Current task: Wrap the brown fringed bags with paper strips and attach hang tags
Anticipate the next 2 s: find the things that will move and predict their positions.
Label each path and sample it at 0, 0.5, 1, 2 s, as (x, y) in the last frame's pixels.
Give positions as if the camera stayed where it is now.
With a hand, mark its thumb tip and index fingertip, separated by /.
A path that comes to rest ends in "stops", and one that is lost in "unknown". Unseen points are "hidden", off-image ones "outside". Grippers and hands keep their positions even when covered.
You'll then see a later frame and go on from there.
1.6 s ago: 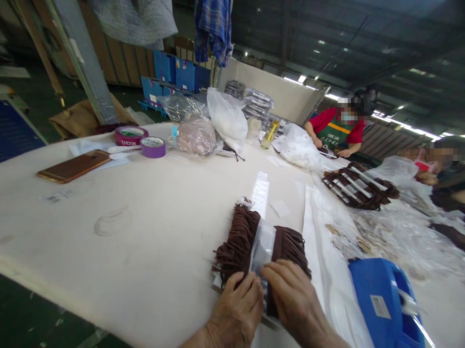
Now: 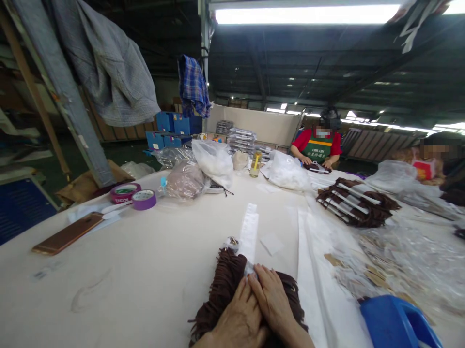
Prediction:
brown fringed bag: (247, 302) (252, 297) (251, 286) (250, 306)
left hand: (270, 334)/(275, 296) (234, 250)/(228, 248) (236, 250)/(231, 250) (233, 253)/(229, 251)
right hand: (253, 282)/(250, 272) (286, 283)/(287, 274) (265, 266)/(261, 263) (258, 290)/(263, 287)

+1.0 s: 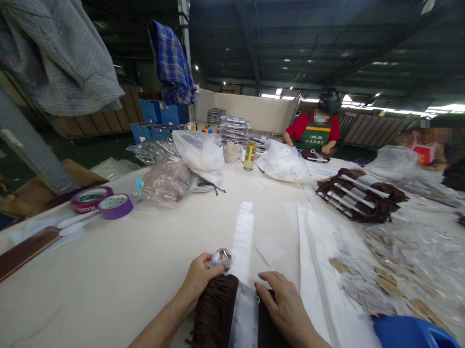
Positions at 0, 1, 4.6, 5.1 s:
brown fringed bag: (243, 313) (245, 344) hidden (275, 304)
brown paper hang tag with string: hidden hidden (425, 283) (442, 297)
right hand: (261, 285)/(257, 279) (252, 320)/(259, 313) (450, 254)/(450, 256) outside

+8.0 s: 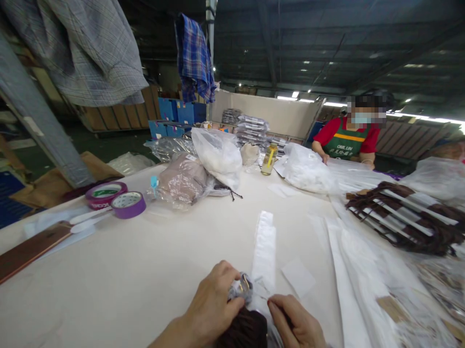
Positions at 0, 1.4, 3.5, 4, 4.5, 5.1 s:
brown fringed bag: (245, 331) (242, 333) (227, 345) (236, 340) (236, 342) (240, 344)
left hand: (238, 306)/(246, 295) (228, 298)/(231, 310) (236, 284)/(237, 285) (235, 284)/(239, 280) stops
right hand: (271, 307)/(267, 309) (252, 293)/(245, 296) (239, 299)/(236, 308) unknown

